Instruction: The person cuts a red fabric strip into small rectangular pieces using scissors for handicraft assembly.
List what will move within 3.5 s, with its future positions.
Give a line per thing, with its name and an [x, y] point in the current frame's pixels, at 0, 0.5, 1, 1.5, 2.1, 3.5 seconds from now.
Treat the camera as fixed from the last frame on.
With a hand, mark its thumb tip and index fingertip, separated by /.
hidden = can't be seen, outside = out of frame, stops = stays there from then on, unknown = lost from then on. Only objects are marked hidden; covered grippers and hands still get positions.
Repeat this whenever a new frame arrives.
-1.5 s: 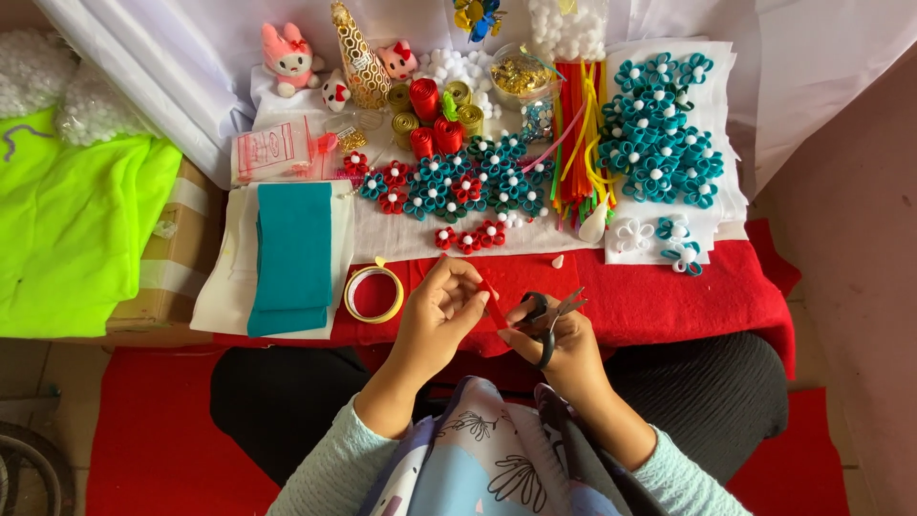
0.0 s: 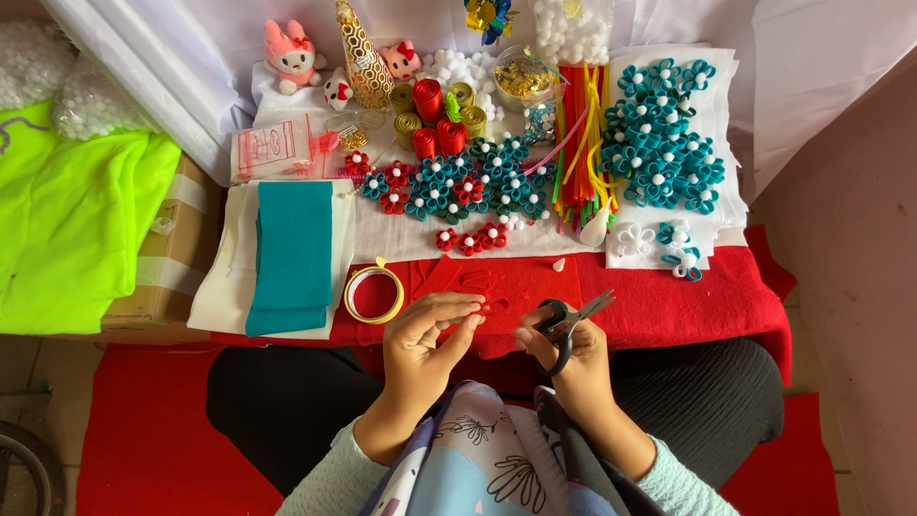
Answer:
black-handled scissors: [567, 324] [551, 340] [524, 367] [508, 380] [515, 372] [546, 333]
red fabric strip: [494, 311] [487, 317] [479, 323] [489, 332] [494, 323] [507, 280]
left hand: [481, 316]/[481, 307] [469, 318]/[458, 303] [457, 327]/[431, 299] [472, 332]/[448, 301] [469, 325]/[450, 297] [417, 291]/[396, 253]
right hand: [514, 332]/[523, 324] [509, 359]/[516, 345] [512, 408]/[487, 375] [501, 426]/[479, 397] [509, 407]/[496, 403] [528, 352]/[509, 328]

